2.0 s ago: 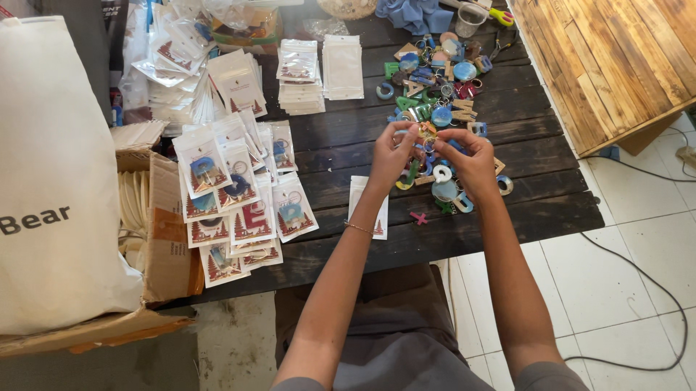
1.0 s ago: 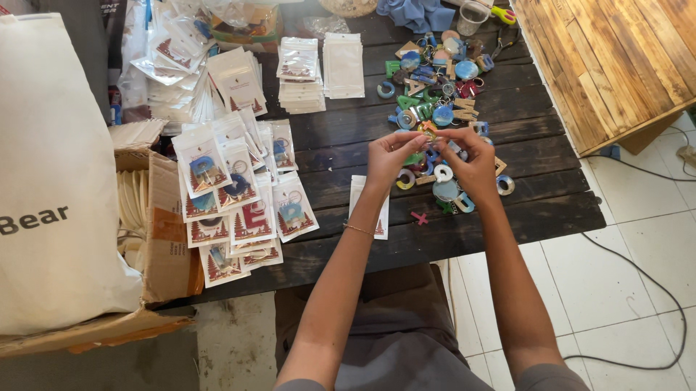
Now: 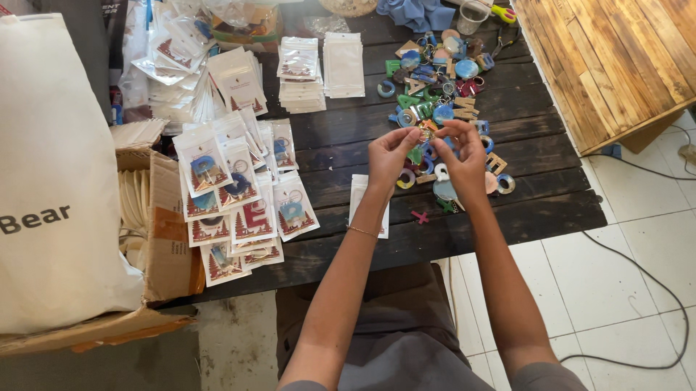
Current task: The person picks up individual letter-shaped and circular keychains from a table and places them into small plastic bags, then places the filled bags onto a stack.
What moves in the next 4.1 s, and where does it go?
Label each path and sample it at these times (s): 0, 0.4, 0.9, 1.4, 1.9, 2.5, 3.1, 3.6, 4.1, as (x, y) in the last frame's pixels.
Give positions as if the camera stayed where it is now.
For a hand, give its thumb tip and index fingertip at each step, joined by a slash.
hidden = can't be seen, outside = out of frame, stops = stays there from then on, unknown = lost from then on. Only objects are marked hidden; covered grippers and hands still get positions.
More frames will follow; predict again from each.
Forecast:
green letter D keychain: (414, 155) (414, 157) (415, 164) (417, 163) (421, 168) (424, 170) (419, 169) (418, 170) (413, 167)
blue letter keychain: (428, 152) (429, 153) (436, 136) (433, 142) (432, 137) (430, 142) (430, 138) (434, 140) (442, 152)
left hand: (419, 132)/(416, 128) (416, 128)/(415, 124) (423, 134)/(419, 132) (425, 136)/(424, 129) (437, 149)/(429, 127) (431, 144)/(425, 128) (428, 146)/(417, 127) (427, 148)/(415, 121) (421, 146)/(408, 121)
right hand: (436, 139)/(448, 123) (446, 141)/(459, 120) (435, 142)/(444, 120) (431, 149)/(442, 129) (437, 143)/(445, 124) (434, 154)/(441, 132) (436, 153)/(438, 142) (430, 158)/(440, 126) (450, 135)/(453, 132)

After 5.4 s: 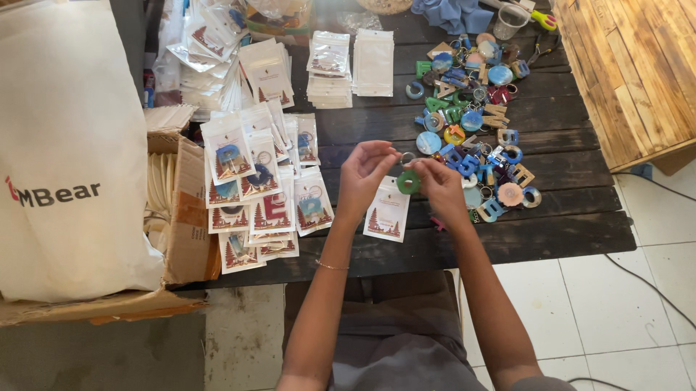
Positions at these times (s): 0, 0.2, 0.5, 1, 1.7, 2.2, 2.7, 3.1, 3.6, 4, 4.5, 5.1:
green letter D keychain: (409, 181) (421, 180) (424, 183) (427, 184) (405, 184) (401, 192) (398, 201) (394, 215) (393, 228) (392, 222) (389, 208) (362, 204)
small printed plastic bag: (387, 210) (387, 210) (391, 207) (373, 203) (388, 218) (389, 219) (390, 218) (390, 216) (392, 220) (394, 210) (387, 196) (360, 195)
left hand: (400, 163)/(389, 143) (383, 175)/(372, 171) (397, 200)/(370, 187) (347, 164)/(402, 177) (380, 179)/(419, 196) (382, 176)/(418, 195) (381, 178)/(417, 185) (377, 171)/(418, 194) (382, 176)/(420, 186) (391, 183)/(412, 200) (384, 177)/(379, 176) (288, 209)/(296, 198)
right hand: (408, 169)/(404, 168) (435, 161)/(424, 163) (436, 164)/(427, 157) (438, 165)/(429, 159) (408, 166)/(399, 168) (403, 171)/(393, 170) (396, 188)/(398, 179) (402, 184)/(399, 204) (398, 197)/(397, 210) (402, 199)/(399, 191) (402, 183)/(413, 163) (373, 188)/(376, 181)

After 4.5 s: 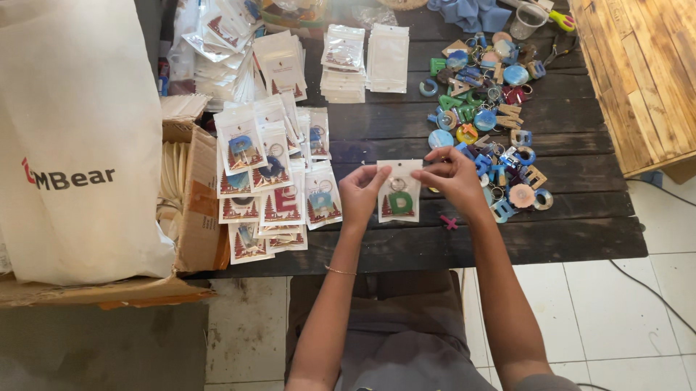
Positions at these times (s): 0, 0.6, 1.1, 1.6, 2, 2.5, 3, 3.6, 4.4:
green letter D keychain: (400, 203) (372, 199) (347, 205) hidden hidden hidden hidden hidden hidden
small printed plastic bag: (399, 190) (371, 189) (343, 195) (306, 197) stops
small printed plastic bag: (388, 59) (388, 59) (388, 59) (388, 59) (388, 59) (388, 59) (397, 93) (392, 211) (405, 224)
left hand: (396, 172)/(391, 171) (302, 199)/(310, 189) (298, 239)/(303, 224) (296, 224)/(295, 227) (290, 230)/(292, 228) (379, 243)/(386, 244) (374, 226)/(382, 231) (395, 187)/(397, 181) (393, 192)/(400, 186)
right hand: (414, 179)/(426, 159) (384, 183)/(387, 177) (355, 186)/(359, 178) (326, 199)/(330, 191) (346, 187)/(344, 183) (389, 101)/(389, 78) (408, 104)/(404, 98) (405, 182)/(404, 177) (408, 190)/(406, 190)

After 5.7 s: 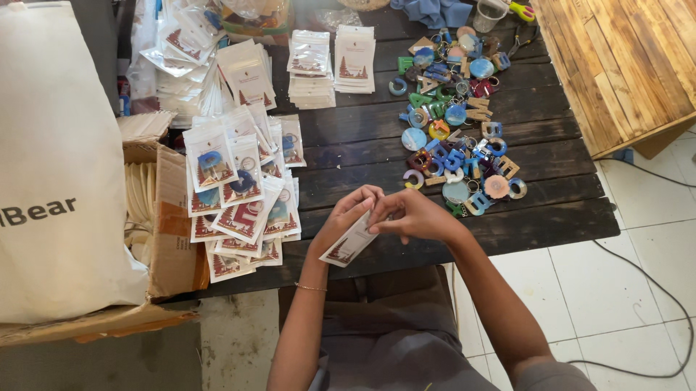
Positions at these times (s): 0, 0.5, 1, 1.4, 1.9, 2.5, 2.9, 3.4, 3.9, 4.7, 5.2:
small printed plastic bag: (350, 238) (357, 236) (359, 227) (350, 209) (350, 211) (351, 211) (355, 214) (353, 216) (357, 226) (356, 224) (352, 223)
blue and tan letter keychain: (506, 167) (506, 167) (506, 167) (506, 167) (506, 171) (505, 163) (488, 142) (415, 174) (374, 192) (356, 214) (350, 229)
left hand: (372, 198)/(373, 207) (378, 209)/(386, 218) (360, 196)/(388, 206) (325, 176)/(368, 174) (324, 178)/(367, 174) (327, 177)/(371, 173) (335, 185)/(374, 181) (332, 184)/(378, 188) (349, 189)/(394, 206) (349, 186)/(391, 199) (348, 187)/(377, 197)
right hand: (374, 230)/(372, 225) (385, 229)/(371, 224) (396, 199)/(389, 190) (484, 172)/(503, 163) (481, 166)/(488, 163) (511, 140)/(517, 141) (512, 128)/(519, 126) (475, 131)/(455, 139) (410, 137)/(397, 152) (369, 183)/(365, 191) (369, 193)/(363, 206)

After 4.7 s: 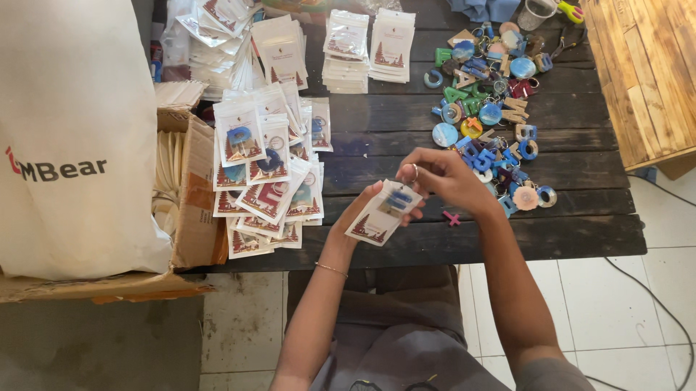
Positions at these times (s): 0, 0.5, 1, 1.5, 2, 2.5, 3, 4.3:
small printed plastic bag: (383, 213) (381, 212) (384, 212) (384, 212) (383, 212) (381, 212) (381, 210) (385, 190)
blue and tan letter keychain: (396, 202) (382, 217) (384, 217) (385, 216) (385, 217) (382, 219) (377, 221) (383, 201)
left hand: (379, 173)/(420, 192) (377, 175)/(405, 189) (379, 175)/(414, 192) (377, 177)/(414, 195) (377, 180)/(412, 195) (378, 179)/(408, 192) (377, 176)/(409, 176) (369, 213)/(358, 192)
right hand: (405, 172)/(399, 180) (404, 182)/(395, 195) (411, 190)/(409, 186) (416, 187)/(414, 181) (408, 190)/(407, 182) (398, 195)/(404, 213) (400, 197)/(398, 193) (397, 173)/(400, 169)

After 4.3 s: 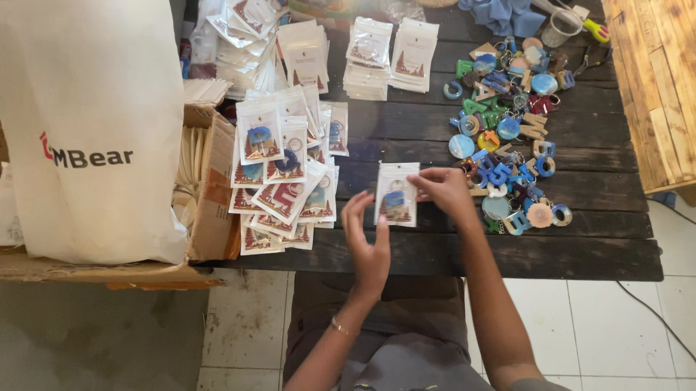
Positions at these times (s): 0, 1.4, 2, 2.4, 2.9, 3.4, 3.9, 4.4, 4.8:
small printed plastic bag: (397, 194) (343, 186) stops
small printed plastic bag: (413, 54) (409, 69) (408, 74) (418, 73) (405, 190) (421, 229) (416, 230) (417, 237) (421, 242)
left hand: (380, 215)/(370, 193) (407, 226)/(412, 226) (407, 227)/(414, 227) (407, 226)/(415, 227) (384, 184)/(393, 181) (416, 218)/(419, 211) (395, 202)/(399, 221) (404, 207)/(404, 222) (412, 208)/(411, 229)
right hand: (410, 178)/(413, 175) (412, 102)/(407, 84) (410, 95)/(425, 90) (425, 93)/(437, 87) (422, 207)/(425, 194) (420, 208)/(424, 179) (419, 205)/(418, 200) (422, 206)/(423, 205) (418, 224)/(424, 211)

